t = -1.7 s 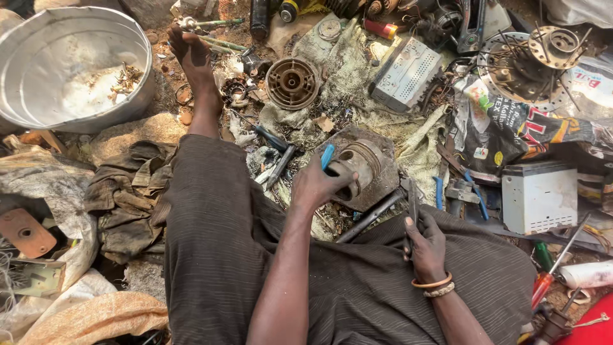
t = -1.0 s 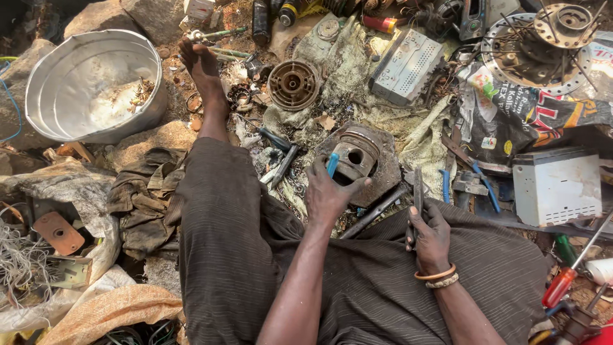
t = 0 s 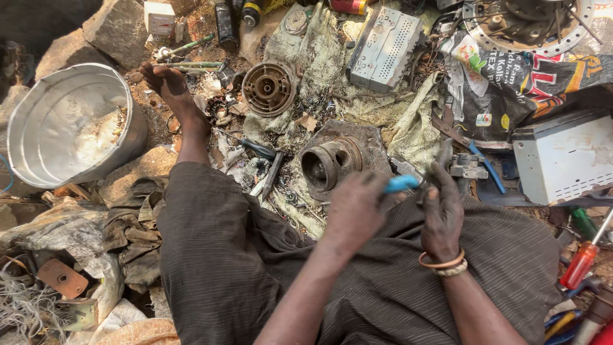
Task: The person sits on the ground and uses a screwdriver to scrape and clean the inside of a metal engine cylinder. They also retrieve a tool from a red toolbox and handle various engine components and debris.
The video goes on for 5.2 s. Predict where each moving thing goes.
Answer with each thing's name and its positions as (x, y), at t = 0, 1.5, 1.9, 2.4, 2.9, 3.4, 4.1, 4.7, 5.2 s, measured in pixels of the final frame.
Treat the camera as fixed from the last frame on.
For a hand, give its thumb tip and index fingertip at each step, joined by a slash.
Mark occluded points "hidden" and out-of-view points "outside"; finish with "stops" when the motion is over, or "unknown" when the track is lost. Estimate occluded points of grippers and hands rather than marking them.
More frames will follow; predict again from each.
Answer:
grooved metal piston: (330, 163) (358, 167) (359, 168) (359, 164) (359, 164) (361, 163) (354, 159) (343, 154) (340, 152)
blue-handled screwdriver: (395, 185) (400, 177) (396, 190) (397, 180) (406, 178) (414, 188) (427, 167) (394, 139) (394, 145)
left hand: (397, 192)/(388, 183) (389, 186)/(338, 151) (387, 188)/(338, 152) (381, 174)/(339, 153) (384, 176)/(335, 167) (394, 189)/(341, 158) (365, 189)/(331, 142) (389, 163)/(387, 154) (385, 164)/(385, 156)
right hand: (429, 191)/(430, 168) (394, 180)/(397, 171) (391, 188)/(394, 178) (393, 182)/(394, 172) (401, 175)/(398, 165) (416, 190)/(412, 182) (426, 179)/(440, 164) (384, 144)/(401, 118) (383, 148)/(409, 128)

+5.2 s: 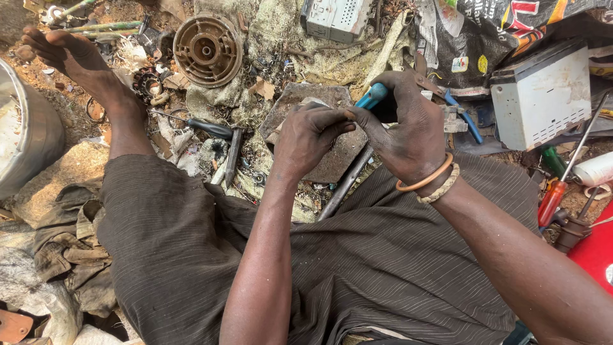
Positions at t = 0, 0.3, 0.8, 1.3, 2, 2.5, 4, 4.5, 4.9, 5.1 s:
grooved metal piston: (302, 120) (301, 120) (304, 117) (291, 128) (296, 132) (293, 133) (288, 131) stops
blue-handled screwdriver: (362, 104) (353, 111) (355, 100) (361, 95) (369, 96) (371, 106) (364, 115) (364, 117) (368, 131) (366, 129)
flat metal bar: hidden hidden (423, 118) (439, 110) (436, 85) (433, 64) hidden hidden (427, 112) (527, 103)
left hand: (354, 127)/(353, 118) (352, 128)/(351, 119) (355, 120)/(351, 112) (360, 114)/(358, 105) (365, 116)/(364, 111) (367, 118)/(369, 115) (357, 129)/(356, 123) (357, 133)/(356, 129) (354, 133)/(356, 132) (347, 132)/(360, 131)
right hand: (350, 111)/(377, 84) (381, 98)/(399, 78) (412, 152)/(440, 107) (434, 132)/(430, 123) (494, 39)/(503, 2) (468, 70)/(480, 63) (473, 82)/(486, 63) (450, 119)/(458, 101) (462, 122)/(469, 110) (467, 128)/(477, 107)

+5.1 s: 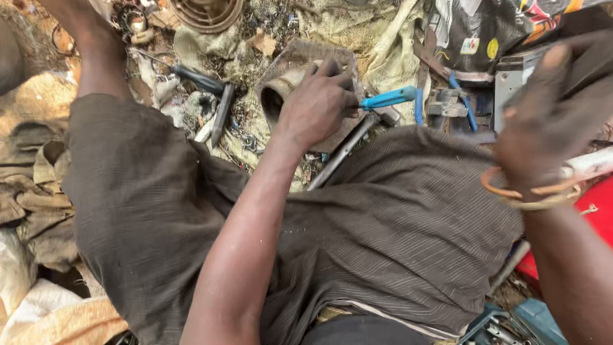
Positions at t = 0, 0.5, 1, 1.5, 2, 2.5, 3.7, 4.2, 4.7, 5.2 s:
grooved metal piston: (284, 98) (286, 91) (312, 92) (315, 95) (322, 95) (318, 93) (304, 97) (306, 101) stops
blue-handled screwdriver: (367, 103) (368, 110) (346, 59) (356, 69) (385, 131) (405, 98) (341, 154) (338, 145) (351, 128) (340, 146)
flat metal bar: (536, 91) (416, 108) hidden hidden hidden hidden (472, 103) stops
left hand: (347, 104)/(360, 105) (333, 112)/(348, 84) (302, 126)/(301, 64) (307, 112)/(311, 65) (329, 133)/(300, 87) (323, 131)/(305, 54) (321, 126)/(287, 59) (329, 122)/(284, 63) (329, 130)/(283, 69) (326, 123)/(280, 67)
right hand: (471, 113)/(484, 92) (418, 103)/(435, 85) outside/(349, 13) outside/(372, 30) (451, 91)/(422, 128) (480, 59)/(457, 77) (347, 172)/(348, 154) (341, 144)/(347, 130) (361, 145)/(357, 119) (338, 149)/(342, 135)

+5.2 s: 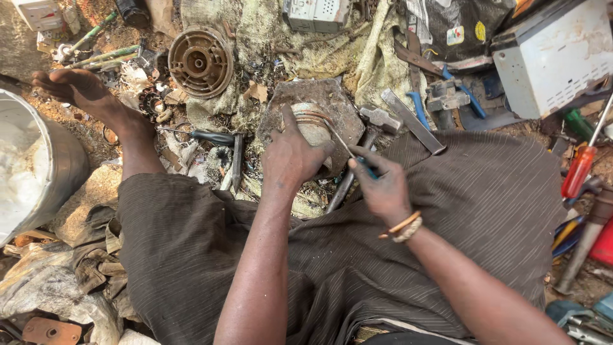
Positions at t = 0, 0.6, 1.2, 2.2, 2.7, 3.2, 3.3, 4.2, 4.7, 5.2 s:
grooved metal piston: (308, 130) (311, 130) (309, 130) (307, 129) (304, 129) (310, 127) (312, 128) (316, 127) (312, 124) (341, 92)
blue-handled screwdriver: (356, 159) (363, 126) (341, 136) (397, 127) (376, 139) (376, 119) (370, 118) (367, 159) (379, 131) (403, 97)
left hand: (333, 144)/(280, 105) (334, 148)/(280, 109) (336, 141)/(278, 109) (336, 153)/(281, 108) (313, 164)/(282, 108) (325, 163)/(292, 104) (328, 164)/(293, 106) (332, 155)/(297, 112) (335, 165)/(300, 106) (363, 108)/(317, 75)
right hand: (351, 165)/(352, 150) (363, 133)/(356, 121) (351, 162)/(338, 133) (387, 131)/(396, 124) (373, 150)/(375, 135) (376, 122)/(375, 117) (368, 119)/(371, 114) (381, 162)/(372, 155) (358, 144)/(371, 127) (395, 87)/(400, 87)

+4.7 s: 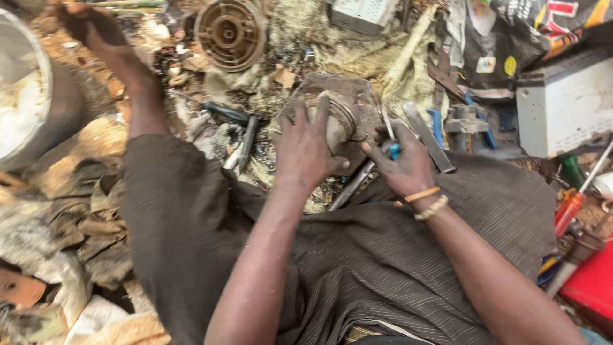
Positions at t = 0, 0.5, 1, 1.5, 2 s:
grooved metal piston: (329, 121) (360, 96) (379, 88) (375, 82) (342, 109)
blue-handled screwdriver: (392, 141) (420, 113) (474, 138) (339, 134) (436, 167)
left hand: (343, 166)/(321, 100) (379, 115)/(339, 74) (402, 108)/(355, 71) (407, 113)/(363, 74) (352, 143)/(326, 89)
right hand: (369, 149)/(383, 135) (414, 101)/(418, 103) (453, 109)/(457, 109) (305, 132)/(312, 100) (435, 175)/(442, 159)

